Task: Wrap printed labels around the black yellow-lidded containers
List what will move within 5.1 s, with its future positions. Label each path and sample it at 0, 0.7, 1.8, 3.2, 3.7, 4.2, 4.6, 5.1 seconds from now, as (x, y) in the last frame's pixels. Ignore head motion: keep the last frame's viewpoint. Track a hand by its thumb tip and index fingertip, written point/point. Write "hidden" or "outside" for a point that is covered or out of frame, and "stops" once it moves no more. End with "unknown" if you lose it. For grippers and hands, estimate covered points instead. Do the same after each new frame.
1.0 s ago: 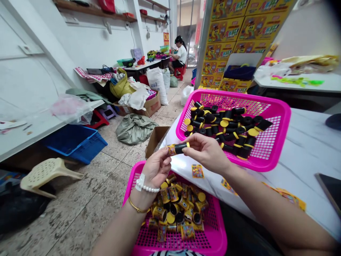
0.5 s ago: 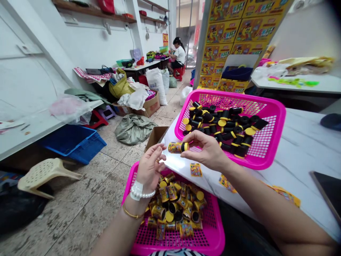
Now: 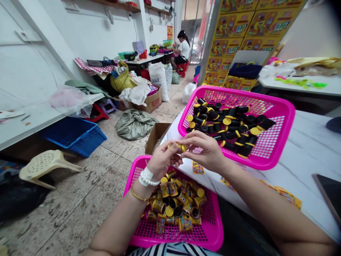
black container with yellow lid: (180, 148) (175, 147) (181, 142) (181, 144) (177, 149) (174, 149) (172, 154) (172, 154)
yellow printed label sleeve: (177, 148) (173, 147) (179, 141) (179, 143) (175, 149) (172, 149) (171, 154) (170, 154)
left hand: (178, 145)/(180, 145) (171, 141)/(173, 142) (180, 138)/(181, 138) (177, 138)/(174, 153) (175, 143)/(176, 149) (178, 154)/(177, 147) (170, 150)/(171, 149) (169, 152)/(170, 149)
right hand: (182, 155)/(178, 145) (179, 153)/(180, 144) (185, 144)/(184, 142) (182, 155)/(181, 155) (180, 155)/(180, 147) (179, 154)/(180, 148) (177, 159)/(178, 150) (175, 160)/(175, 152)

